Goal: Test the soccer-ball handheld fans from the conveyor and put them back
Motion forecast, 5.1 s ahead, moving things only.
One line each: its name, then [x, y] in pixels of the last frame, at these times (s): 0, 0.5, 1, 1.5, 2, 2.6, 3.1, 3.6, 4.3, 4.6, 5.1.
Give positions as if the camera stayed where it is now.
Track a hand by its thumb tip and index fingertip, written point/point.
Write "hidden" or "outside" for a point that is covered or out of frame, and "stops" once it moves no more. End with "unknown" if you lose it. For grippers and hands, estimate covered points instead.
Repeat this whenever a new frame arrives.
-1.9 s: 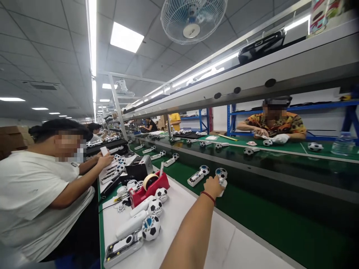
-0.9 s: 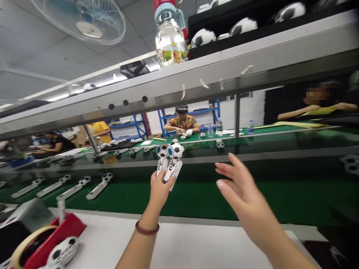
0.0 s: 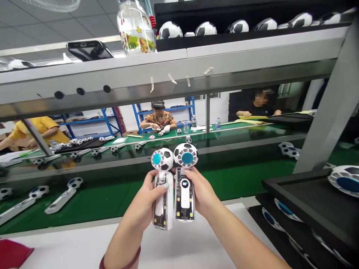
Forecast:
soccer-ball handheld fan: [185, 182] [190, 188] [185, 203] [177, 210] [176, 212] [176, 212] [176, 211] [175, 212] [175, 207] [185, 175] [201, 168]
soccer-ball handheld fan: [163, 187] [163, 192] [154, 208] [155, 213] [153, 213] [152, 214] [151, 213] [149, 214] [145, 210] [93, 197] [131, 185]
left hand: [169, 181]/[165, 172] [157, 172]/[167, 181] [155, 198]/[154, 196] [163, 218]/[160, 204] [164, 217]/[160, 204] [163, 217]/[160, 205] [164, 219]/[160, 205] [162, 220]/[158, 204] [162, 219]/[156, 201] [136, 188]/[140, 176] unknown
right hand: [183, 168]/[179, 166] [194, 164]/[183, 177] [184, 197]/[181, 196] [173, 220]/[173, 205] [171, 222]/[172, 207] [171, 221]/[171, 208] [174, 230]/[172, 208] [172, 231]/[171, 208] [173, 226]/[172, 205] [184, 183]/[178, 173] unknown

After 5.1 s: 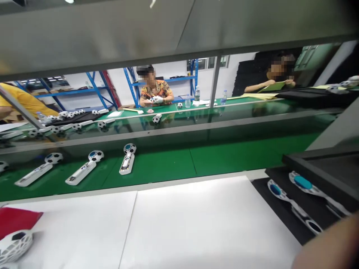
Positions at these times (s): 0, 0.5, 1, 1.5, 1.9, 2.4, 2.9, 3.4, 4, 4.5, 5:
soccer-ball handheld fan: [218, 140] [231, 135] [241, 146] stops
soccer-ball handheld fan: [127, 159] [150, 153] [170, 149] stops
soccer-ball handheld fan: [128, 159] [135, 157] [141, 156] [118, 165] [143, 140] [192, 143] [188, 163] [190, 176] [187, 180] stops
soccer-ball handheld fan: [85, 167] [85, 167] [85, 167] [109, 160] [129, 134] [163, 135] hidden [150, 201] [151, 195] [157, 192] [158, 192]

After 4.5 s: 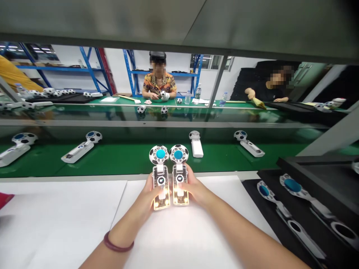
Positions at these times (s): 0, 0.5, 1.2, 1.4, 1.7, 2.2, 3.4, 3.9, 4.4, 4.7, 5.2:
soccer-ball handheld fan: [179, 175] [180, 175] [181, 176] [181, 175] [181, 175] [180, 175] hidden hidden hidden [226, 138] [243, 124]
soccer-ball handheld fan: [160, 177] [161, 177] [162, 177] [162, 177] [164, 176] [163, 176] hidden hidden hidden [186, 139] [197, 139]
soccer-ball handheld fan: [82, 147] [82, 147] [82, 147] [82, 147] [82, 147] [82, 147] [82, 147] [82, 147] [82, 147] [82, 147] [143, 142]
left hand: [168, 182]/[163, 170] [168, 182]/[163, 170] [167, 183]/[162, 171] [170, 186]/[162, 171] [170, 188]/[162, 171] [168, 188]/[162, 171] [130, 165]/[127, 141] unknown
right hand: [178, 184]/[179, 163] [177, 182]/[179, 162] [178, 185]/[179, 163] [180, 184]/[180, 163] [179, 188]/[180, 163] [178, 189]/[180, 163] [206, 166]/[195, 151] unknown

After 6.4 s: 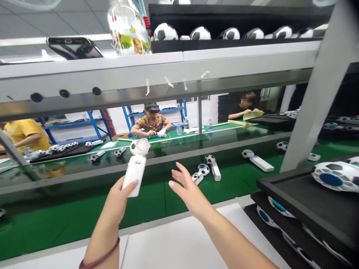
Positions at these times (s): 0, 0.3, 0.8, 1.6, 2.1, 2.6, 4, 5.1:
soccer-ball handheld fan: [136, 167] [198, 178] [181, 204] [191, 196] [189, 214] [192, 209] [189, 211] [189, 212]
soccer-ball handheld fan: [156, 169] [180, 155] [143, 182] [161, 206] [168, 224] [174, 224] stops
left hand: [137, 180]/[136, 175] [189, 201]/[188, 180] [164, 183]/[157, 169] [156, 174]/[166, 178] [172, 215]/[163, 201] [179, 231]/[169, 207] [178, 229]/[171, 209] [179, 233]/[170, 209]
right hand: [171, 180]/[177, 164] [189, 174]/[193, 157] [187, 184]/[190, 171] [190, 167]/[186, 176] [185, 221]/[184, 203] [188, 222]/[188, 205] [188, 223]/[185, 207] [188, 232]/[185, 208]

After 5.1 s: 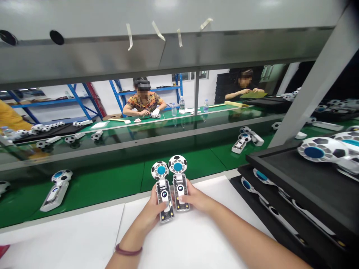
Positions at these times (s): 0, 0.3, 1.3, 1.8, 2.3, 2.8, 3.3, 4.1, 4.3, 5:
soccer-ball handheld fan: [179, 183] [180, 183] [263, 209] [227, 162] [216, 149] [225, 153] stops
soccer-ball handheld fan: [163, 191] [164, 191] hidden hidden [119, 157] [136, 152] stops
soccer-ball handheld fan: [57, 190] [57, 190] [57, 190] [57, 190] [57, 190] [96, 179] [143, 171] [175, 203] stops
left hand: [170, 200]/[162, 182] [171, 200]/[163, 182] [94, 224]/[126, 176] unknown

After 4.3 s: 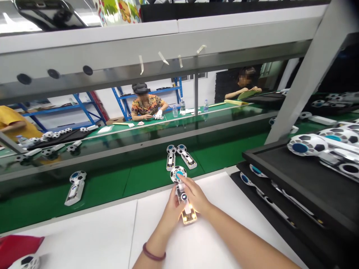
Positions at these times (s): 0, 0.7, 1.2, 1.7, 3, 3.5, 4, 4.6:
soccer-ball handheld fan: [183, 195] [183, 195] [183, 195] [183, 195] hidden hidden [161, 157] [161, 157]
soccer-ball handheld fan: [76, 188] [76, 188] [76, 188] [76, 188] [76, 188] [76, 188] [131, 170] [180, 179]
right hand: [185, 186]/[177, 175] [185, 186]/[177, 174] [186, 184]/[179, 174] [186, 184]/[179, 174] [193, 178]/[189, 174] [189, 181]/[185, 177] [186, 180]/[184, 177] [182, 186]/[182, 171]

